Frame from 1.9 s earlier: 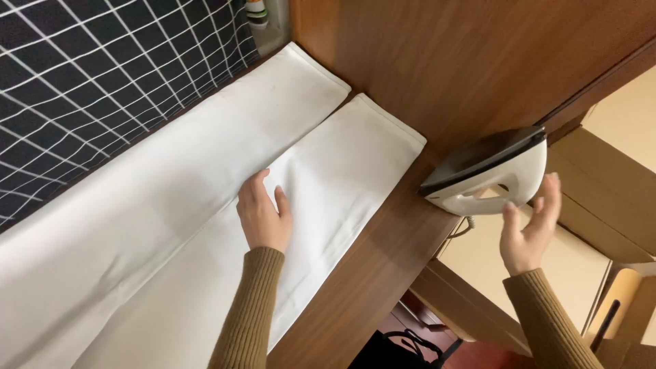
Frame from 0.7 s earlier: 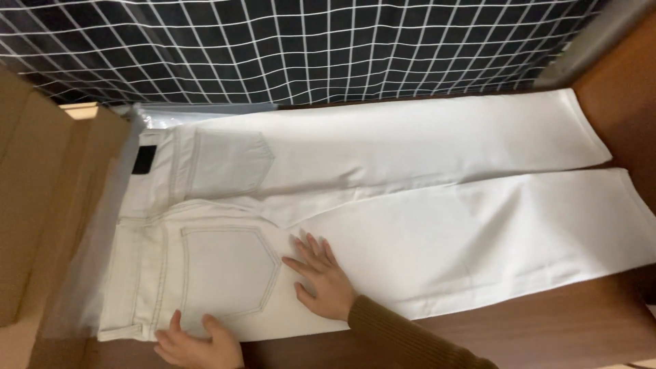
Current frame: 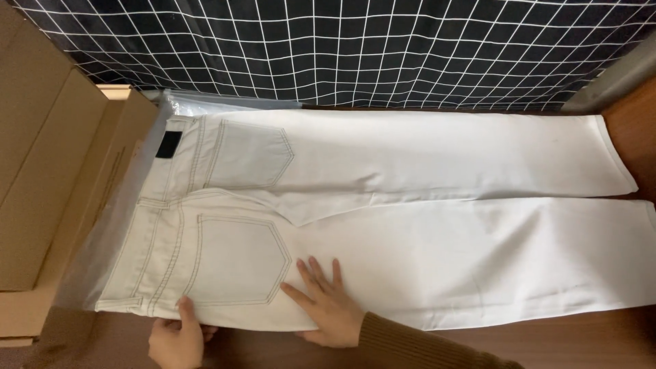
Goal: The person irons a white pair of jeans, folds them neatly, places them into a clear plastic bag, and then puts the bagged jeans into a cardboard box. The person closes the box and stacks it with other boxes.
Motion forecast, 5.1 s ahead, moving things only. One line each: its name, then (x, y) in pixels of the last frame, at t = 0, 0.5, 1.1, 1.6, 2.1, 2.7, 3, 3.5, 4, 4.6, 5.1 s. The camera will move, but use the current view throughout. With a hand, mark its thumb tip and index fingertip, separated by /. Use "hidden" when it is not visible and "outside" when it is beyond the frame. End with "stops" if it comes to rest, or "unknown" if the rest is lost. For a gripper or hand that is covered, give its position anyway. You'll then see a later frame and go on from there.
white jeans: (348, 212) (353, 211) (358, 184) (351, 173) (349, 169) (348, 168) (347, 164) (351, 188) (335, 201) (339, 188) (360, 181)
left hand: (184, 298)/(182, 322) (196, 300)/(193, 300) (178, 211)/(95, 209) (226, 98)/(231, 93) (247, 99)/(239, 86) (225, 170)/(237, 184) (224, 165)/(226, 178) (201, 217)/(193, 238) (248, 197)/(239, 197) (290, 204)/(278, 178) (399, 205)/(397, 172)
right hand: (299, 335)/(284, 284) (314, 312)/(291, 305) (375, 198)/(381, 196) (357, 106)/(362, 112) (348, 109)/(357, 101) (349, 114)/(354, 109) (351, 111)/(355, 114) (341, 139)/(349, 143) (292, 142)/(299, 141) (363, 171)/(358, 158) (600, 308)/(589, 288)

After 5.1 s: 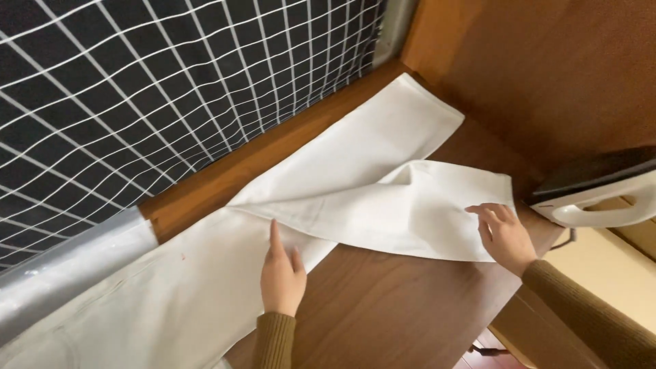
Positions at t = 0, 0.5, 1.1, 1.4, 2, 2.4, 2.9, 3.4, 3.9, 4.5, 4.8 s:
white jeans: (241, 256) (245, 255) (250, 247) (294, 223) (293, 226) (291, 236) (288, 241) (282, 255) (287, 256) (277, 256) (277, 256)
left hand: (293, 251)/(271, 222) (297, 223)/(298, 215) (292, 218)/(298, 198) (285, 175)/(279, 177) (278, 166)/(269, 169) (279, 165)/(268, 169) (284, 161)/(274, 166) (237, 194)/(229, 202) (236, 182)/(214, 185) (301, 194)/(287, 173) (265, 207)/(244, 195)
right hand: (484, 220)/(469, 209) (508, 223)/(512, 197) (555, 128)/(540, 121) (515, 38)/(526, 47) (437, 69)/(447, 69) (425, 98)/(436, 89) (431, 99)/(442, 91) (440, 77)/(450, 75) (428, 89)/(428, 66) (321, 172)/(310, 151) (362, 137)/(356, 120)

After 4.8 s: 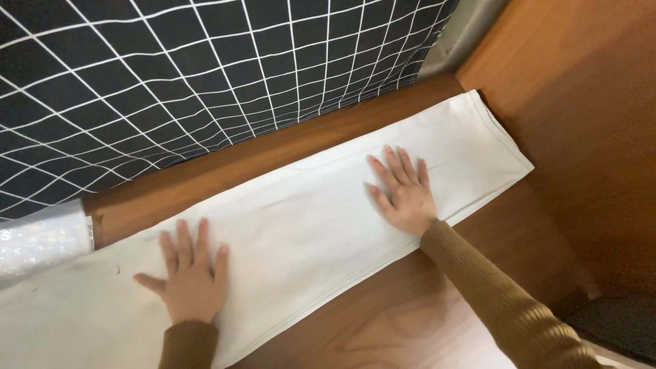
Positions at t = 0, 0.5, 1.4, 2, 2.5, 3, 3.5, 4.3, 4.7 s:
left hand: (220, 247)/(203, 220) (82, 324)/(53, 302) (63, 353)/(37, 325) (150, 313)/(138, 279) (207, 300)/(194, 266) (204, 300)/(192, 267) (219, 288)/(193, 265) (280, 262)/(259, 232) (286, 280)/(273, 245)
right hand: (370, 187)/(370, 156) (375, 185)/(375, 159) (212, 265)/(211, 229) (174, 320)/(155, 290) (271, 239)/(264, 206) (408, 169)/(409, 143) (426, 151)/(436, 128) (446, 155)/(456, 133) (418, 175)/(429, 153)

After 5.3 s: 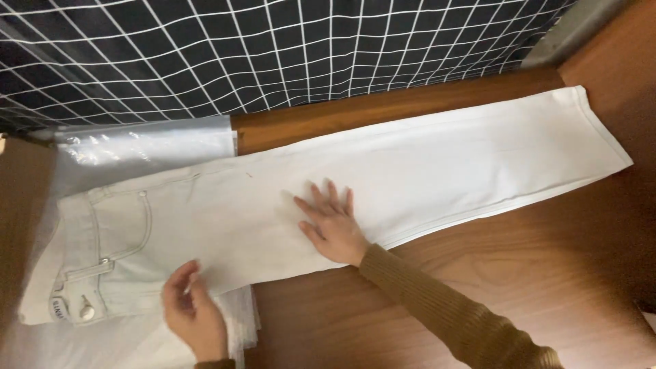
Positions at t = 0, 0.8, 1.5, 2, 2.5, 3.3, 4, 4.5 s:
white jeans: (318, 205) (321, 205) (309, 204) (314, 207) (333, 199) (381, 185) (374, 185) (355, 199)
left hand: (195, 279)/(193, 268) (101, 306)/(71, 277) (71, 277)/(54, 265) (83, 287)/(61, 273) (161, 267)/(148, 225) (277, 244)/(277, 227) (207, 236)/(198, 233) (212, 229)/(190, 191)
right hand: (302, 224)/(296, 199) (195, 264)/(172, 245) (181, 271)/(168, 249) (174, 311)/(159, 268) (195, 235)/(186, 231) (295, 204)/(295, 172) (287, 212)/(287, 181) (257, 224)/(262, 200)

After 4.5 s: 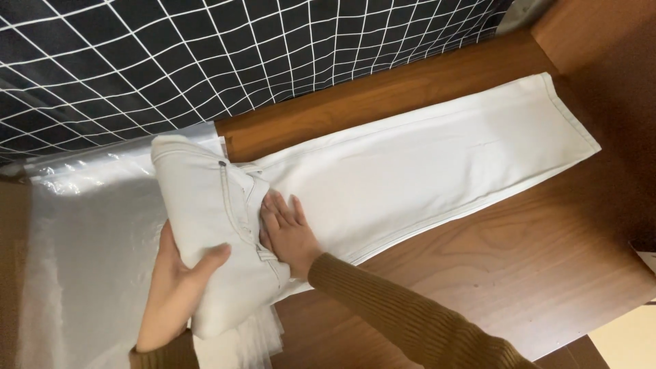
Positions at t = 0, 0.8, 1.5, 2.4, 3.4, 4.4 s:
white jeans: (359, 190) (396, 180) (395, 177) (398, 179) (418, 178) (431, 181)
left hand: (223, 246)/(190, 210) (367, 209)/(327, 168) (371, 196)/(340, 172) (309, 216)/(286, 187) (441, 203)/(402, 156) (380, 201)/(344, 204)
right hand: (261, 231)/(263, 206) (340, 236)/(327, 215) (394, 215)/(380, 195) (373, 218)/(352, 197) (420, 207)/(422, 177) (448, 192)/(435, 164)

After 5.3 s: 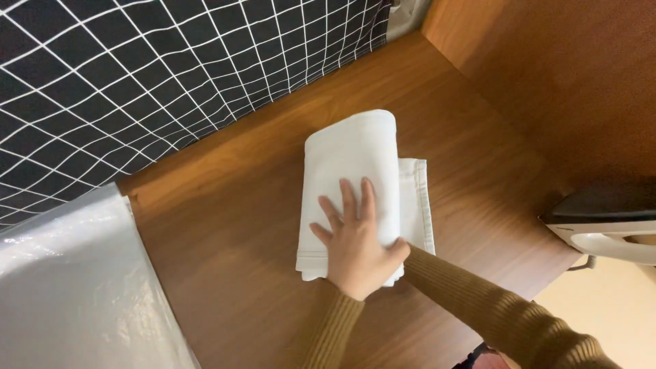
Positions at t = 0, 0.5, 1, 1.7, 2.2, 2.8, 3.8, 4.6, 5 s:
white jeans: (354, 195) (374, 209) (380, 212) (386, 205) (420, 181) (437, 159) stops
clear plastic zip bag: (67, 297) (67, 297) (67, 297) (67, 297) (67, 297) (67, 297) outside outside (199, 355)
left hand: (402, 243)/(363, 183) (425, 249)/(413, 197) (435, 245)/(413, 209) (428, 237)/(379, 209) (426, 231)/(430, 217) (180, 335)/(141, 324) (153, 330)/(155, 339) (256, 318)/(257, 325) (302, 316)/(299, 291)
right hand: (339, 237)/(327, 207) (423, 219)/(412, 192) (415, 162)/(401, 143) (358, 180)/(342, 160) (378, 162)/(383, 134) (392, 149)/(403, 112) (376, 162)/(380, 147) (336, 191)/(320, 187) (313, 200)/(313, 199)

